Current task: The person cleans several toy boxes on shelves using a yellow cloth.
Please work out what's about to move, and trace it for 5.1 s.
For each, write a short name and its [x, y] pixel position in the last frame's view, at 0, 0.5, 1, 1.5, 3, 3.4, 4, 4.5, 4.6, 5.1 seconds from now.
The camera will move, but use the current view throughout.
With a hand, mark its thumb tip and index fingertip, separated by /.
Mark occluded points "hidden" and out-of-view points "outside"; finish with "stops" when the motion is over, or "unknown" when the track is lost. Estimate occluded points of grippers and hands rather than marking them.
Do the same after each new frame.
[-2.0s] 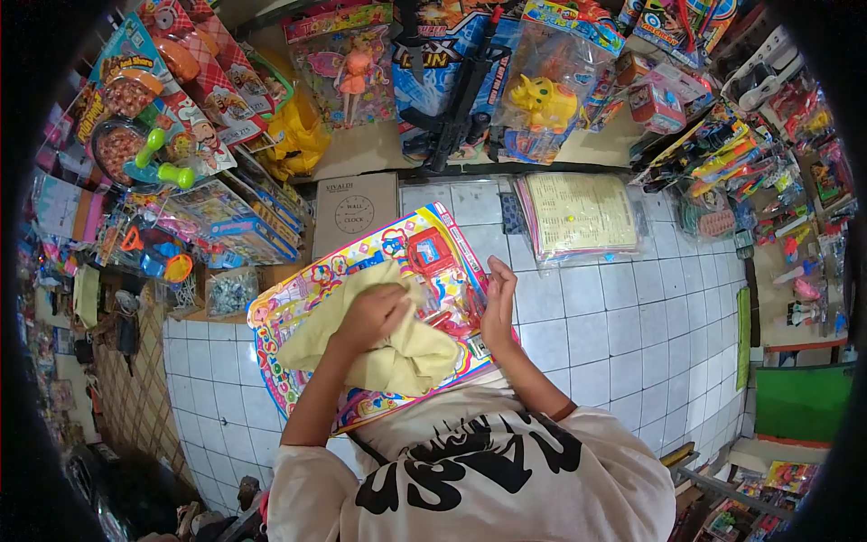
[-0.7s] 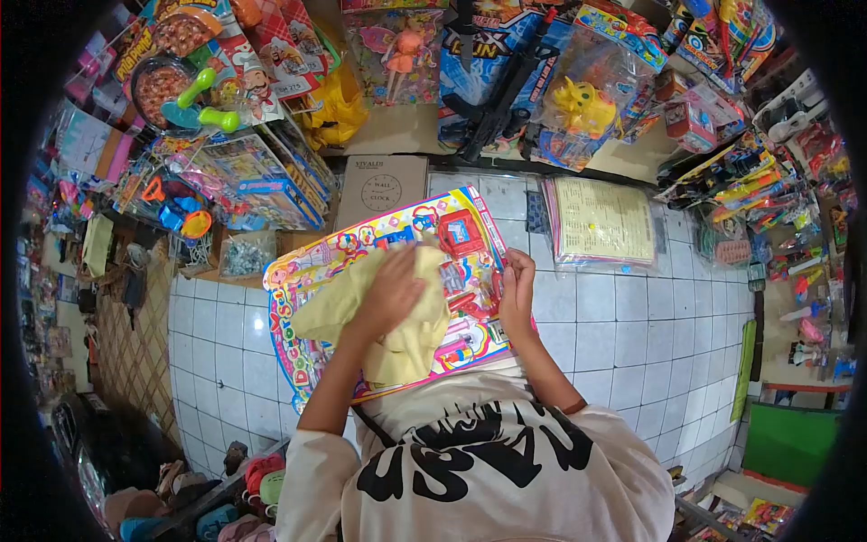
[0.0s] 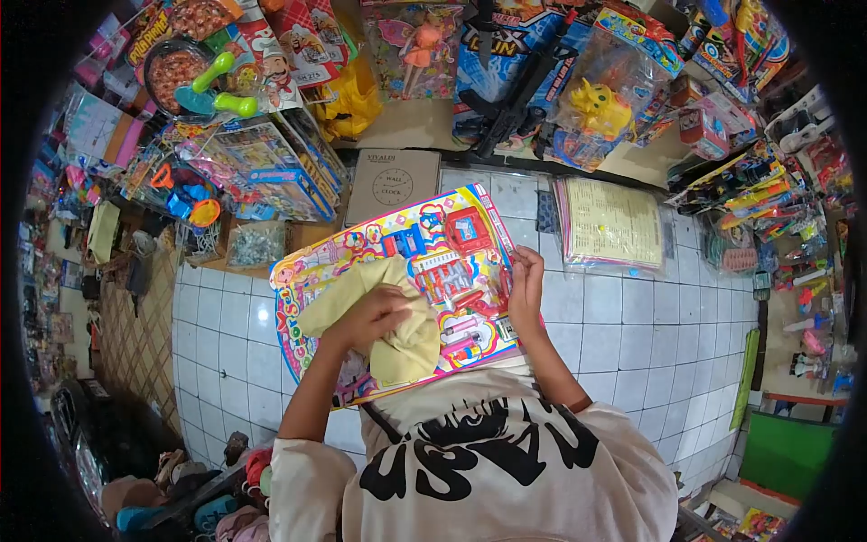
yellow cloth: [377, 318] [384, 311] [370, 328] [303, 349] [362, 329] [388, 316] [383, 316] [393, 306] [394, 306] [402, 305]
left hand: [406, 318]/[410, 311] [456, 300]/[453, 273] [334, 324]/[330, 293] [305, 366]/[285, 332] [418, 379]/[436, 362] [489, 332]/[504, 302] [469, 303]/[469, 309] [522, 297]/[517, 282] [525, 295]/[516, 287] [516, 306]/[518, 283]
right hand: [516, 265]/[517, 251] [494, 289]/[499, 266] [488, 291]/[494, 271] [490, 291]/[494, 271] [516, 283]/[505, 266] [552, 269]/[508, 258] [538, 298]/[518, 283] [548, 299]/[545, 271] stops

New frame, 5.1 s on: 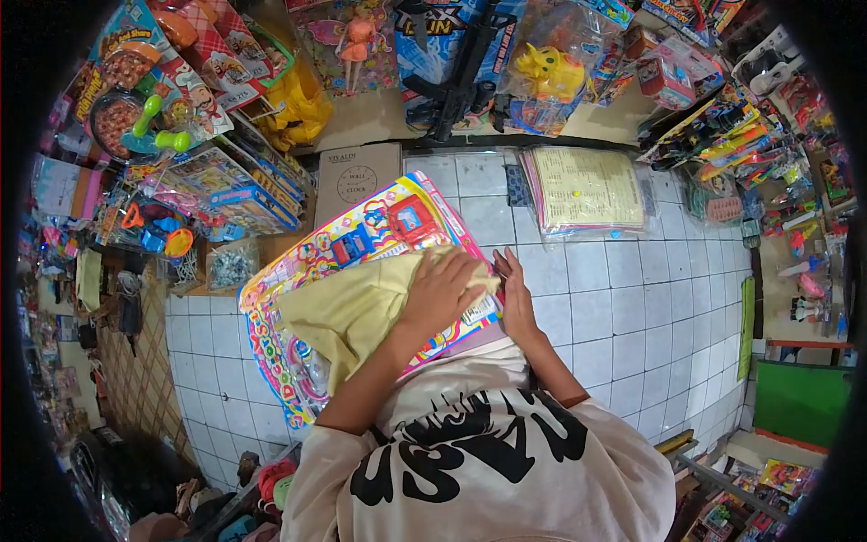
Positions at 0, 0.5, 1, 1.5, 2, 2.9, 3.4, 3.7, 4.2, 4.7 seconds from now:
yellow cloth: [363, 305] [353, 312] [353, 316] [329, 318] [353, 315] [322, 317] [322, 270] [386, 167] outside [464, 23]
colorful doctor set toy pack: [370, 291] [370, 294] [372, 296] [370, 296] [368, 290] [370, 294] [383, 304] [386, 295] stops
left hand: [480, 289]/[479, 265] [469, 329]/[479, 311] [454, 283]/[452, 262] [405, 318]/[401, 307] [442, 345]/[461, 330] [378, 331]/[357, 295] [284, 268]/[307, 238] [346, 150]/[343, 117] outside [416, 42]/[425, 49]
right hand: [508, 276]/[508, 249] [493, 313]/[479, 280] [497, 262]/[472, 244] [479, 265]/[470, 246] [477, 271]/[463, 255] [469, 283]/[462, 250] [454, 261]/[442, 220] [435, 167]/[430, 150] outside [513, 47]/[499, 47]

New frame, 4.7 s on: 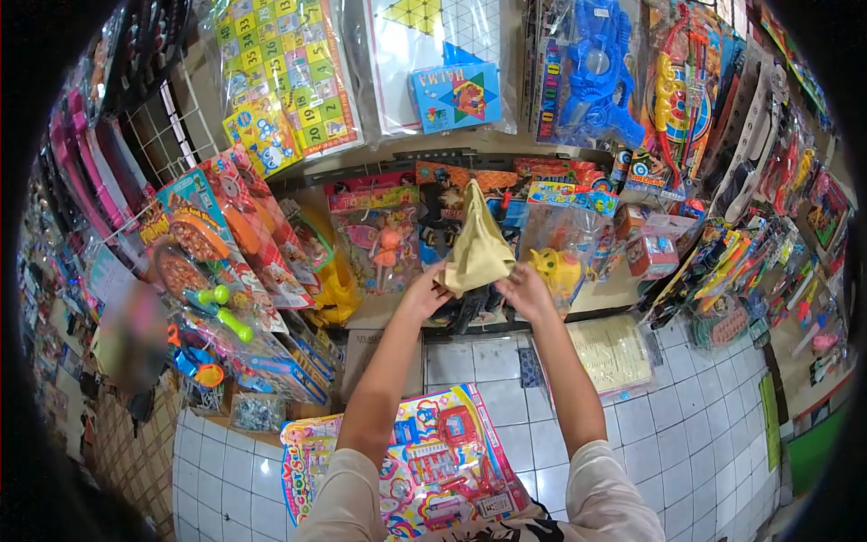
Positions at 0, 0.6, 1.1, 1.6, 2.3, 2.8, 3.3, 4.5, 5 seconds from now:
colorful doctor set toy pack: [404, 467] [391, 477] [339, 462] [141, 420] [231, 456] [206, 394] [203, 390] [226, 355] [226, 355]
left hand: [438, 263]/[445, 266] [291, 497]/[282, 496] [242, 517]/[250, 518] [160, 528]/[150, 509] [196, 488]/[190, 485] [242, 492]/[231, 485] [247, 500]/[240, 491] [325, 455]/[292, 429] [405, 416]/[397, 391]
right hand: [517, 264]/[506, 262] [372, 420]/[379, 402] [332, 410]/[338, 394] [182, 422]/[189, 417] [249, 457]/[251, 456] [213, 394]/[214, 390] [209, 386]/[211, 384] [333, 459]/[327, 439] [489, 319]/[518, 293]

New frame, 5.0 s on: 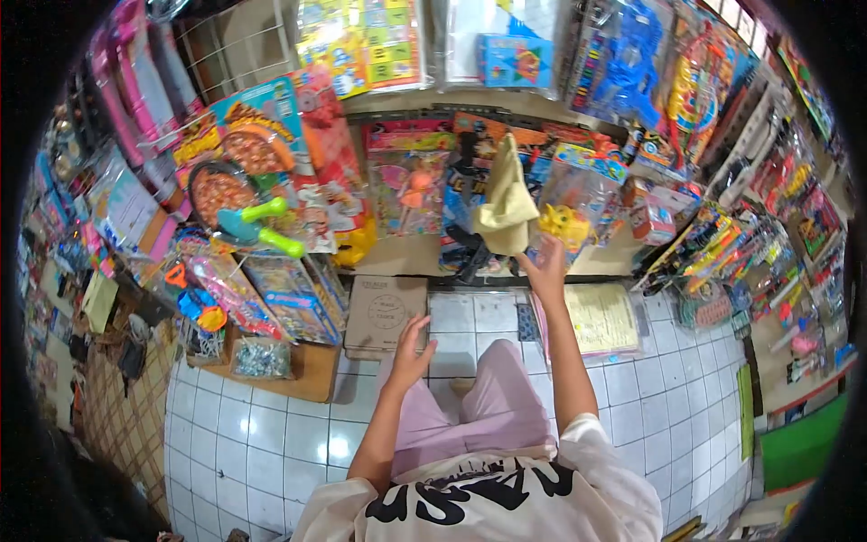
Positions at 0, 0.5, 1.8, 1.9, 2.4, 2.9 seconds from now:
toy bow and arrow pack: [695, 88] [695, 88] [702, 105] [708, 113] [731, 125] [749, 134]
left hand: [435, 344]/[429, 319] [446, 345]/[443, 328] [509, 343]/[515, 333] [512, 348]/[517, 340] [494, 368]/[498, 362] [486, 374]/[490, 369]
right hand: [518, 256]/[544, 235] [559, 260]/[577, 244] [669, 176]/[665, 172] [677, 185]/[678, 180] [698, 205]/[704, 206] [704, 216]/[709, 214]

